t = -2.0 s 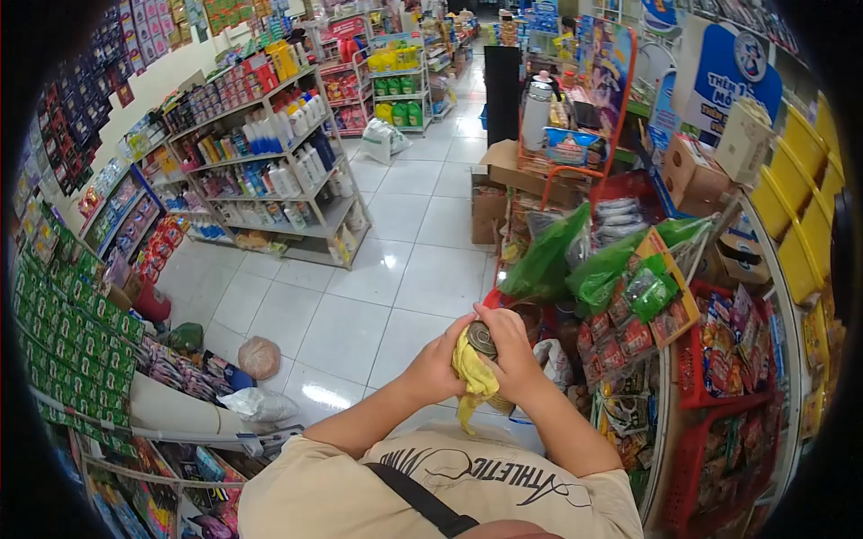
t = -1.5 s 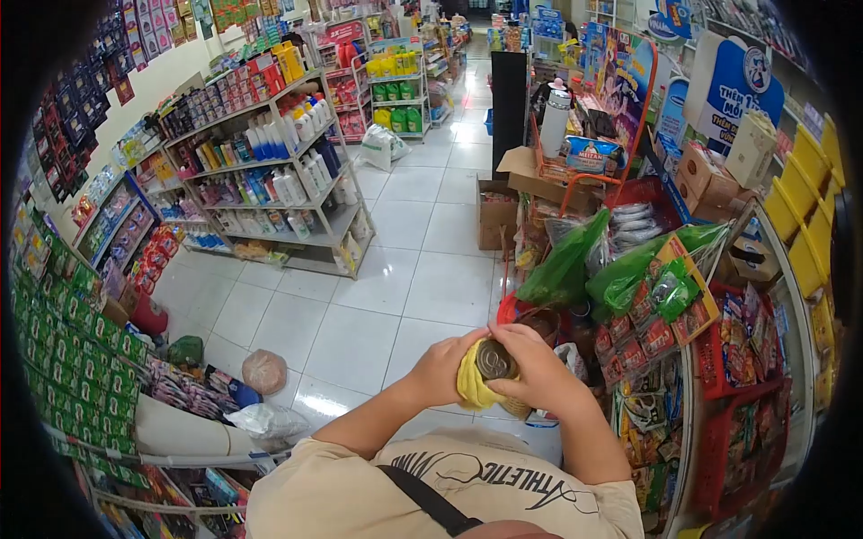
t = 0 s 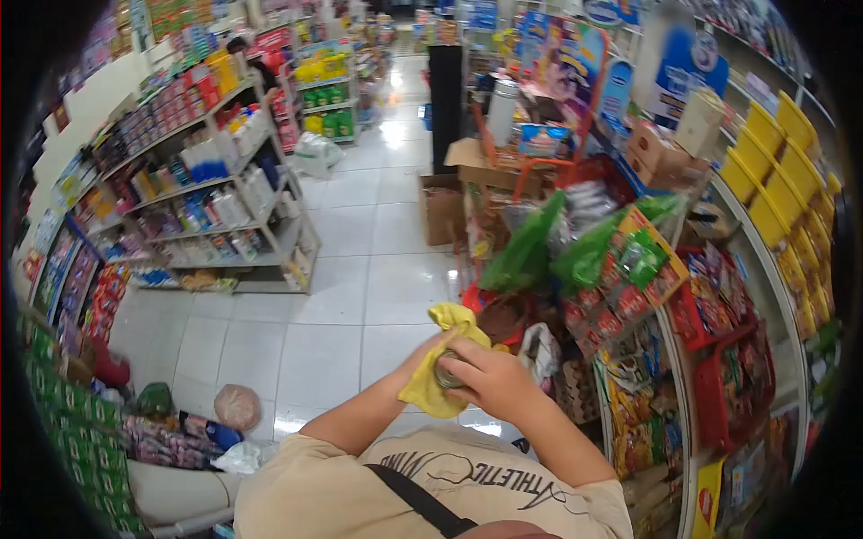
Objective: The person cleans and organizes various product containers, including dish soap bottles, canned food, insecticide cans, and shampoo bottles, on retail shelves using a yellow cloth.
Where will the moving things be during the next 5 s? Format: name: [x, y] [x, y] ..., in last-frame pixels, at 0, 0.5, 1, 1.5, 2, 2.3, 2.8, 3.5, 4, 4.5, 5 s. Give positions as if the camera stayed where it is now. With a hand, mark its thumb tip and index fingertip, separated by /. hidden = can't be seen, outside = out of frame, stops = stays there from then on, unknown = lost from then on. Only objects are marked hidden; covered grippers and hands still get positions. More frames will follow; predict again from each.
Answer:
yellow cloth: [437, 361] [492, 356] [550, 357] [573, 374] [574, 383] [570, 375] [570, 373] [623, 401] [613, 398] [617, 371] [604, 356]
small green food can: [452, 372] [683, 366] hidden hidden hidden hidden hidden hidden hidden hidden hidden
red and yellow Ayam Brand can: hidden hidden hidden hidden hidden hidden hidden [618, 380] [630, 377] [593, 420] [594, 400]
left hand: [457, 329]/[475, 340] [480, 360]/[480, 350] [540, 362]/[555, 333] [564, 377]/[579, 352] [566, 386]/[582, 362] [565, 378]/[574, 354] [571, 372]/[567, 348] [622, 426]/[631, 372] [624, 416]/[615, 363] [603, 355]/[636, 371] [595, 371]/[589, 347]
right hand: [454, 393]/[444, 360] [677, 377]/[703, 354] unknown

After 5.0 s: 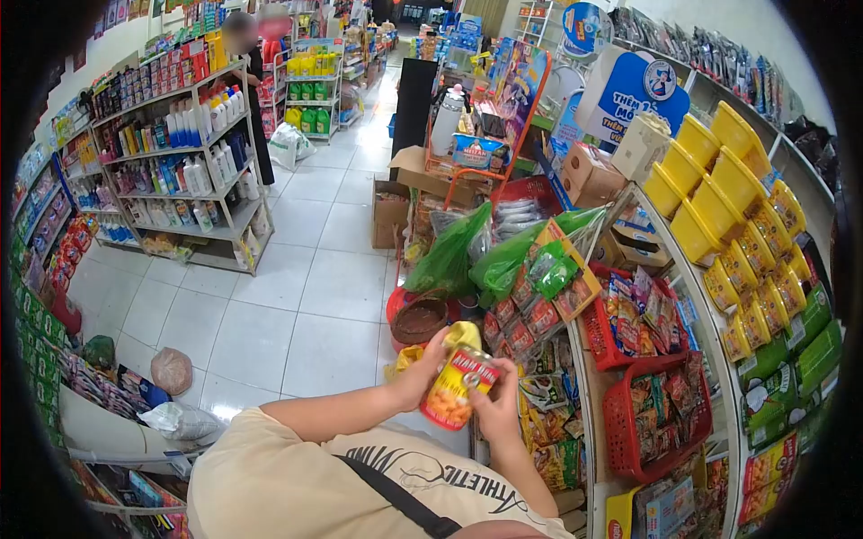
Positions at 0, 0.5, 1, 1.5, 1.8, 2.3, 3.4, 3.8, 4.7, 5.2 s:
yellow cloth: [462, 337] [494, 389] [479, 396] [497, 364] [480, 376] hidden [468, 359] [466, 370] [305, 181] [207, 272]
red and yellow Ayam Brand can: [458, 387] [439, 377] [454, 393] [459, 364] [449, 357] [484, 393] hidden hidden hidden hidden
left hand: [443, 344]/[455, 329] [439, 390]/[445, 344] [433, 413]/[469, 365] [451, 359]/[460, 341] [435, 346]/[475, 352] [481, 403]/[490, 359] [466, 364]/[477, 343] [465, 364]/[475, 347] [319, 160]/[320, 125] [203, 258]/[200, 241]
right hand: [468, 389]/[492, 360] [505, 369]/[516, 348] [467, 415]/[490, 407] [471, 382]/[490, 381] [467, 388]/[476, 373] [468, 414]/[495, 378] unknown

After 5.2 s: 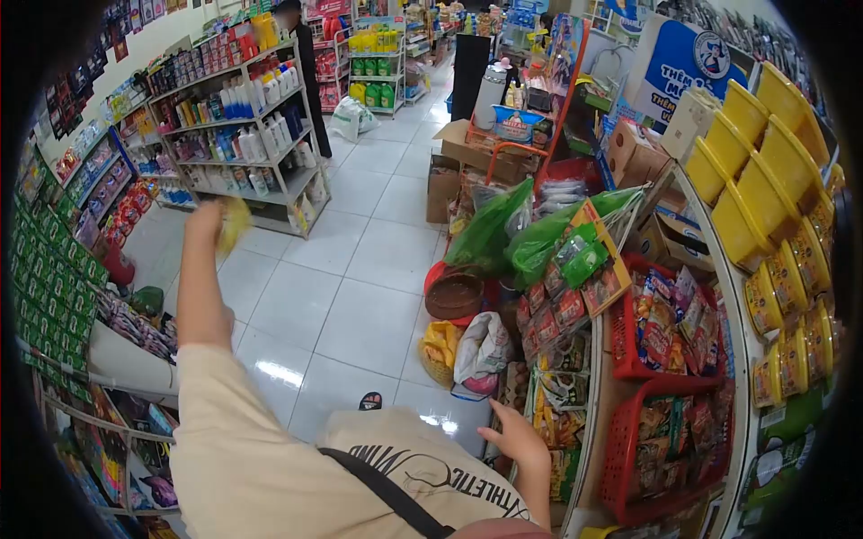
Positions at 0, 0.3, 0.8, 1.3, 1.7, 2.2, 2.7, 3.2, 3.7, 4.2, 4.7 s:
yellow cloth: [232, 225] [255, 293] [362, 294] [314, 235] [305, 115] [333, 99] [329, 71] [347, 59] [340, 53] [337, 48] [326, 51]
left hand: [228, 213]/[228, 198] [265, 267]/[269, 250] [343, 293]/[360, 282] [298, 220]/[322, 224] [273, 115]/[302, 106] [308, 97]/[330, 91] [318, 68]/[332, 65] [337, 56]/[350, 56] [331, 51]/[340, 50] [333, 44]/[337, 51] [314, 63]/[314, 65]
right hand: [481, 431]/[496, 402] [481, 423]/[496, 398] [377, 317]/[375, 297] [316, 258]/[334, 223] [391, 210]/[407, 203] [396, 153]/[401, 150] [388, 110]/[394, 110] [407, 86]/[408, 88] [375, 60]/[374, 61] [338, 51]/[338, 45] [326, 50]/[327, 51]

